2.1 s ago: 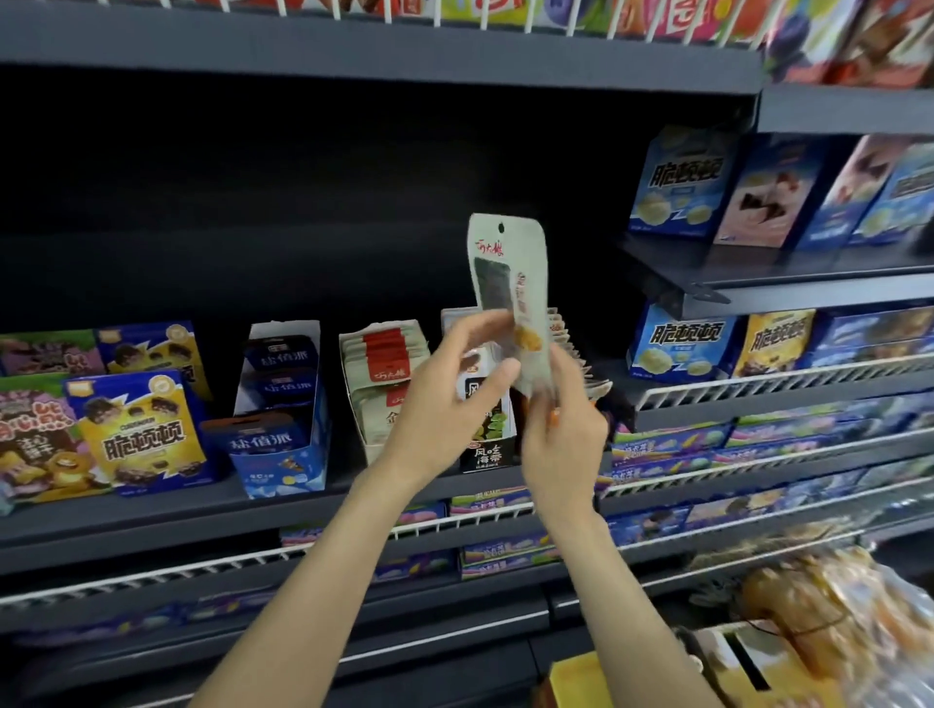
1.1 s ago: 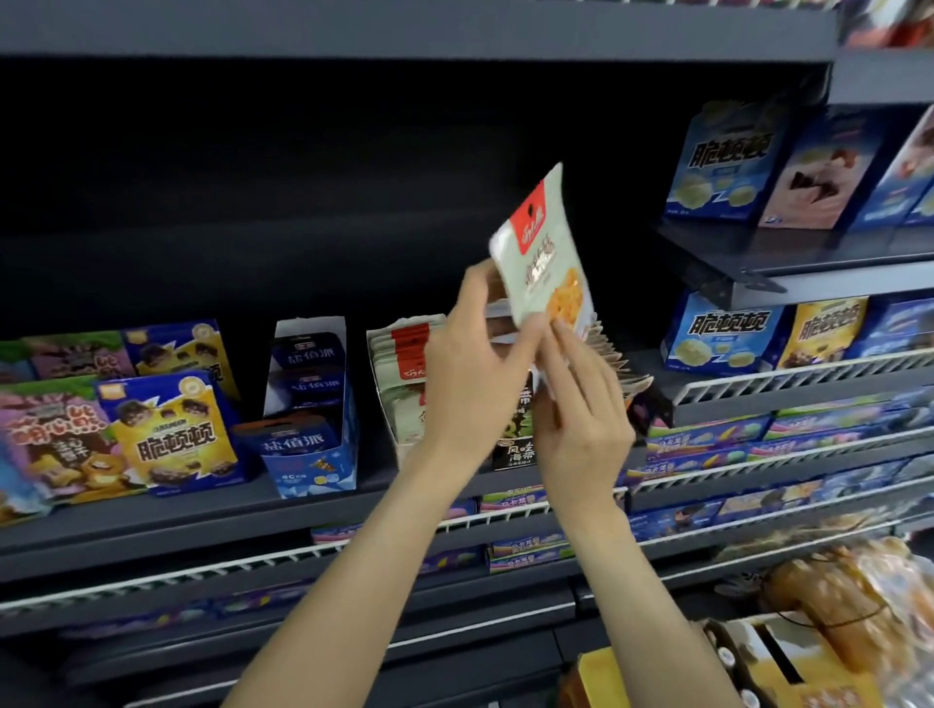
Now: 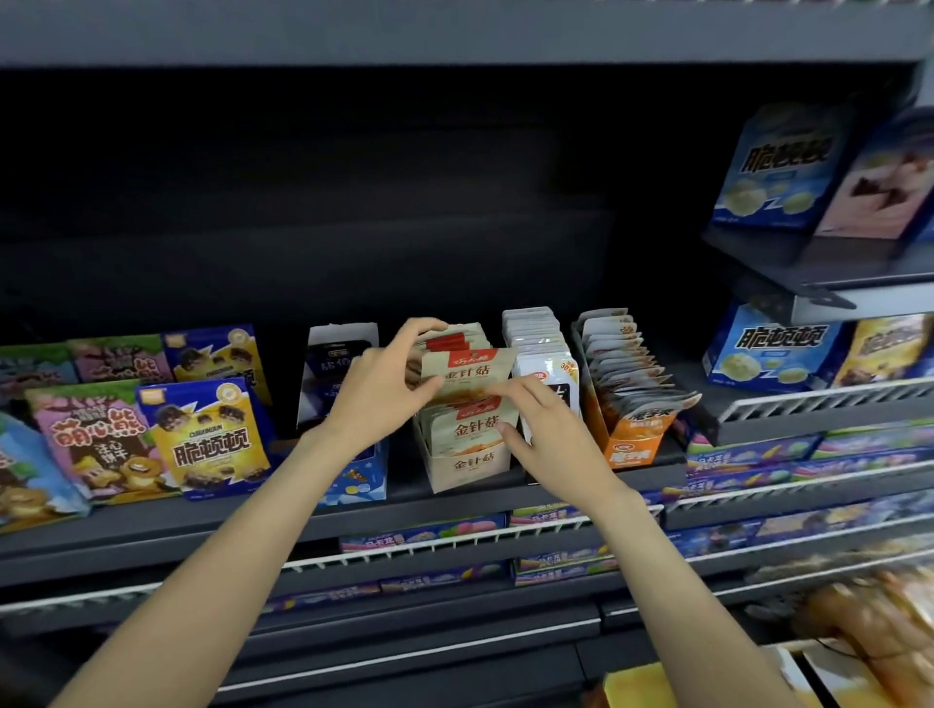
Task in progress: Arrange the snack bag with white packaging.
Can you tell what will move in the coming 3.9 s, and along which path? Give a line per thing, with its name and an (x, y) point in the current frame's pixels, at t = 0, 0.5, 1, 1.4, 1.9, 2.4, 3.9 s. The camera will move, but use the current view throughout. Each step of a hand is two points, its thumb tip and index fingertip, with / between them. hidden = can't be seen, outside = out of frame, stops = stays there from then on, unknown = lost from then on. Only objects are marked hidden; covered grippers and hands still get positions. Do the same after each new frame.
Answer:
white enoki mushroom snack bag: hidden hidden hidden hidden hidden (461, 373) (575, 323)
left hand: (441, 379)/(445, 325) (435, 391)/(440, 378) (444, 403)/(450, 395) (446, 400)/(454, 391) (450, 399)/(455, 388) (440, 334)/(437, 340) (446, 368)/(445, 350)
right hand: (499, 421)/(486, 387) (501, 420)/(486, 390) (512, 426)/(489, 397) (523, 425)/(491, 401) (521, 425)/(493, 403) (513, 387)/(506, 370) (626, 313)/(625, 310)

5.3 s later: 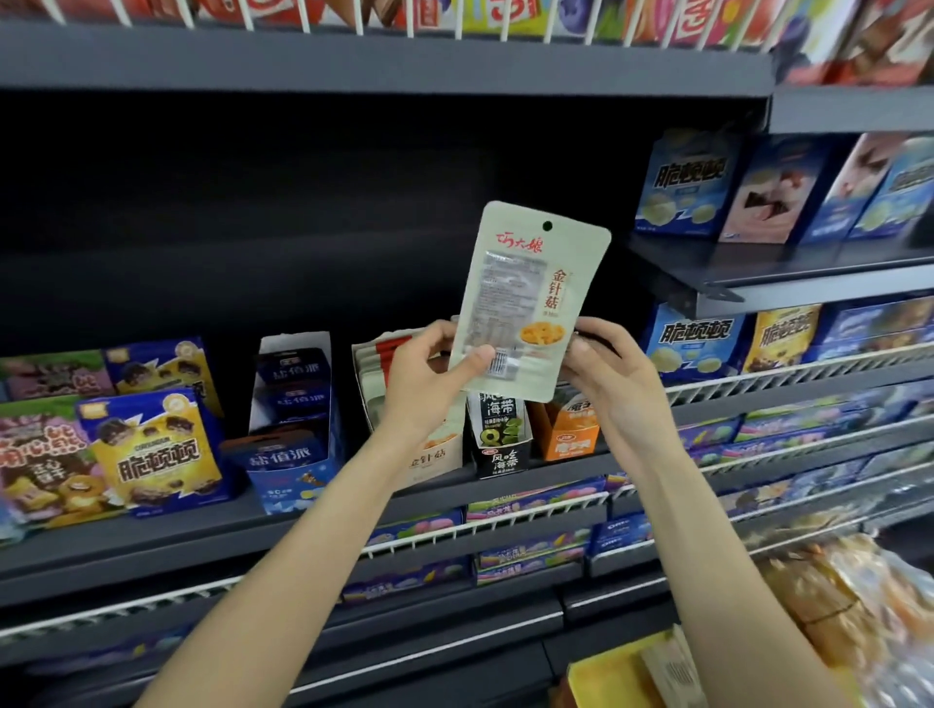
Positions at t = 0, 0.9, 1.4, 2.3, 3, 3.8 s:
white enoki mushroom snack bag: (528, 302) (495, 331) (502, 386) (418, 350) (398, 385) hidden
left hand: (492, 345)/(486, 336) (449, 352)/(456, 320) (449, 388)/(468, 363) (388, 425)/(408, 405) (360, 436)/(392, 410) (366, 433)/(391, 418)
right hand: (572, 341)/(567, 325) (542, 304)/(570, 219) (523, 352)/(522, 338) (455, 310)/(434, 304) (440, 378)/(434, 387) (426, 363)/(406, 343)

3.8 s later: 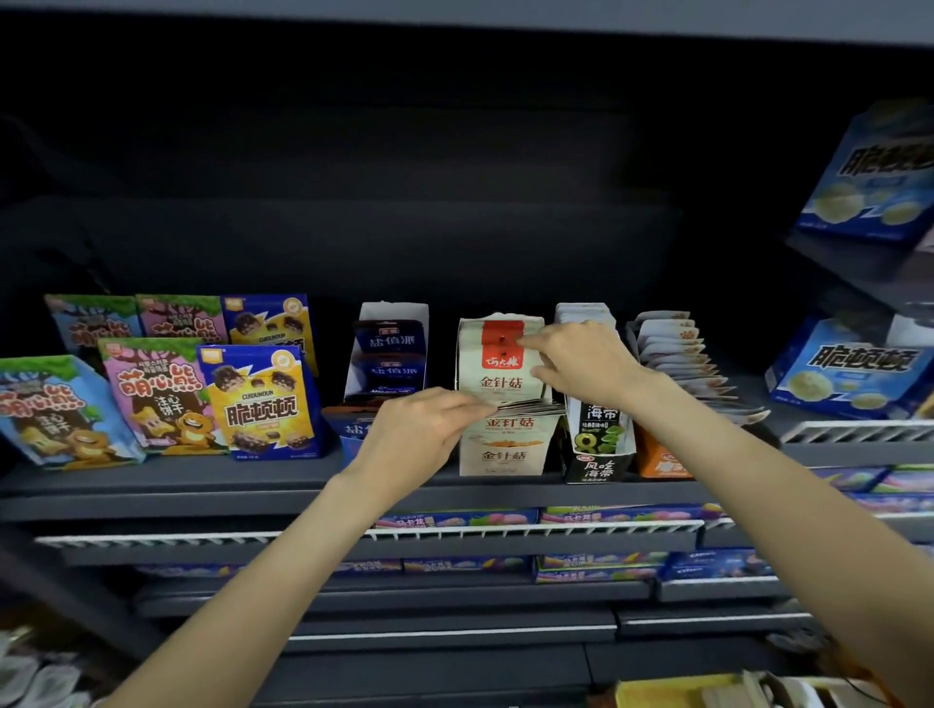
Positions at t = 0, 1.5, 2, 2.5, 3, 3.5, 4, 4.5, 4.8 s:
white enoki mushroom snack bag: hidden (504, 373) (538, 328) (665, 320) (671, 322) (653, 302) (686, 319) (694, 304) (696, 285)
left hand: (462, 419)/(489, 408) (473, 417)/(491, 400) (484, 363)/(487, 375) (485, 365)/(501, 363) (609, 348)/(604, 303) (635, 343)/(627, 343) (615, 333)/(643, 283) (712, 375)/(670, 272) (669, 335)/(687, 284)
right hand: (529, 353)/(509, 328) (521, 350)/(525, 347) (581, 289)/(578, 276) (731, 266)/(722, 266) (730, 241)/(746, 236) (597, 392)/(647, 347) (703, 379)/(716, 345) (691, 374)/(725, 338) (647, 385)/(670, 327)

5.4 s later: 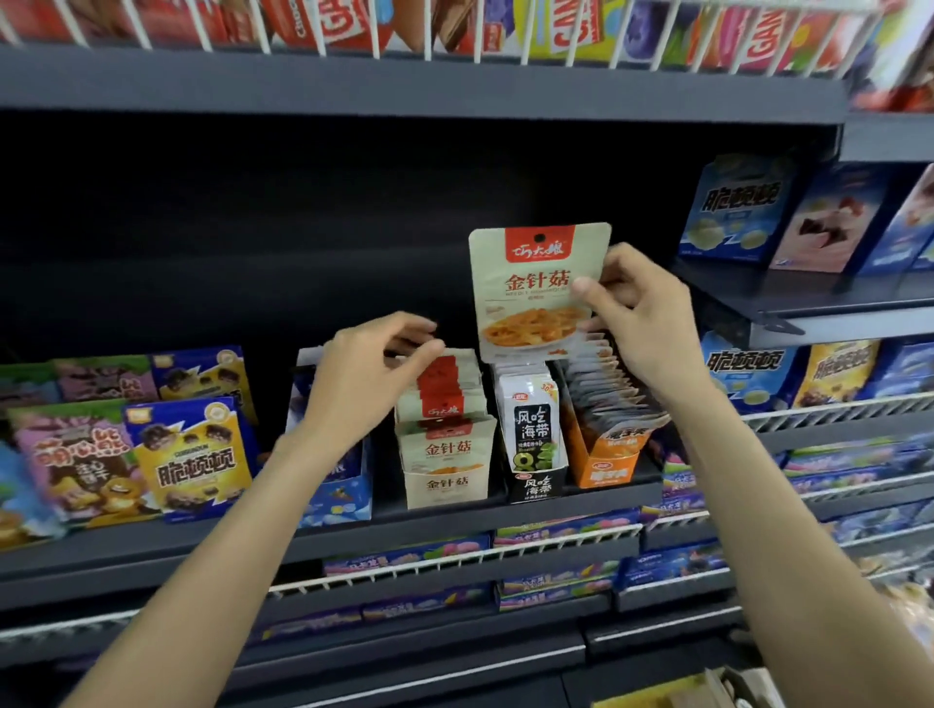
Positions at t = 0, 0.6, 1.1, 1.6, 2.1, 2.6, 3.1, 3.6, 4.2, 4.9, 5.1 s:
white enoki mushroom snack bag: (537, 293) (447, 375) (438, 407) hidden hidden hidden hidden hidden hidden hidden hidden
white enoki mushroom snack bag: hidden hidden hidden hidden (439, 402) (442, 403) (453, 384) (513, 311) (514, 315) (605, 321) (608, 326)
left hand: (440, 343)/(441, 324) (423, 437)/(429, 421) (422, 439)/(429, 427) (416, 441)/(429, 427) (414, 451)/(421, 430) (415, 450)/(425, 435) (417, 421)/(424, 415) (474, 356)/(470, 327) (492, 349)/(493, 332) (539, 391)/(536, 334) (546, 396)/(540, 340)
right hand: (575, 278)/(576, 274) (476, 365)/(485, 369) (459, 388)/(462, 386) (461, 391)/(464, 380) (473, 413)/(464, 409) (466, 387)/(456, 388) (486, 350)/(482, 345) (567, 257)/(558, 239) (508, 403)/(519, 340) (614, 364)/(629, 328) (617, 369)/(632, 332)

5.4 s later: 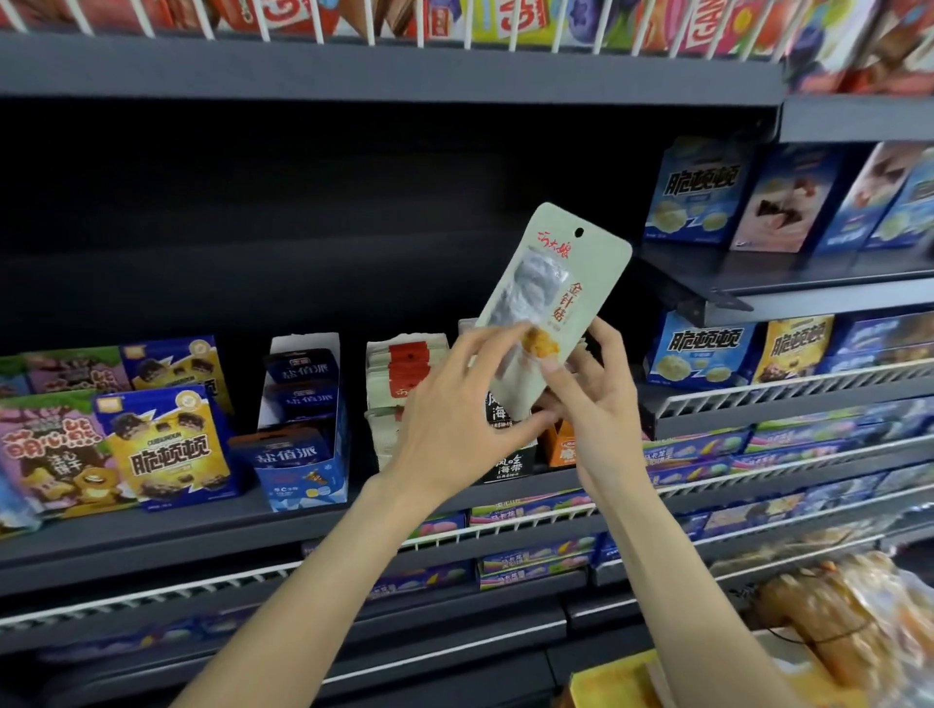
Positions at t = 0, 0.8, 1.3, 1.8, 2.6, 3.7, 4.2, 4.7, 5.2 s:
white enoki mushroom snack bag: (549, 307) (508, 276) (419, 360) (411, 389) hidden hidden hidden hidden hidden
white enoki mushroom snack bag: hidden hidden hidden hidden hidden (409, 384) (405, 383) (455, 322) (502, 348)
left hand: (555, 406)/(529, 320) (376, 336)/(381, 306) (387, 425)/(394, 402) (388, 420)/(394, 403) (385, 432)/(394, 417) (401, 402)/(397, 363) (396, 400)/(394, 366) (386, 383)/(392, 383) (405, 389)/(409, 395)
right hand: (542, 358)/(566, 312) (543, 270)/(543, 242) (447, 356)/(453, 349) (428, 375)/(415, 348) (414, 379)/(378, 376) (439, 382)/(429, 385) (436, 393)/(437, 390) (494, 285)/(497, 280) (531, 298)/(534, 292)

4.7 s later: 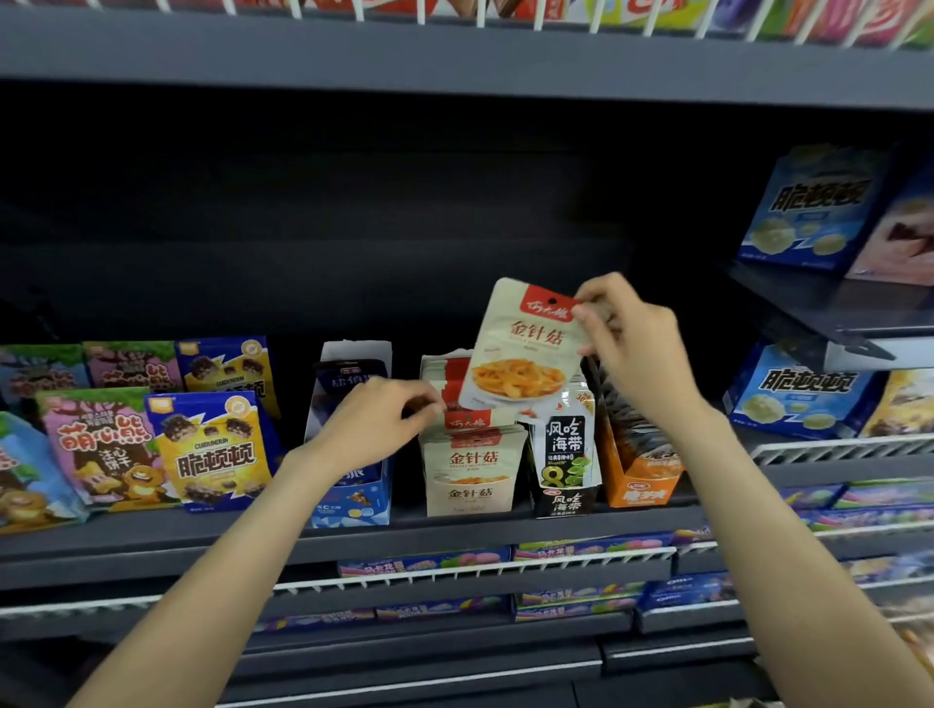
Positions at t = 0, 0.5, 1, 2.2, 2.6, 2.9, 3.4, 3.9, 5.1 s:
white enoki mushroom snack bag: (528, 347) (581, 381) (648, 381) (664, 372) (651, 352) (641, 340) (601, 346) (563, 309) hidden
left hand: (442, 405)/(448, 404) (465, 415)/(466, 419) (523, 388)/(527, 368) (609, 437)/(596, 383) (663, 467)/(620, 379) (584, 398)/(591, 362) (506, 399)/(510, 375) (435, 410)/(444, 410) (427, 397)/(438, 391)
right hand: (576, 308)/(579, 302) (619, 326)/(622, 318) (704, 291)/(701, 286) (711, 390)/(725, 345) (672, 384)/(700, 337) (667, 353)/(712, 295) (671, 322)/(656, 325) (632, 308)/(618, 313) (525, 420)/(511, 413)

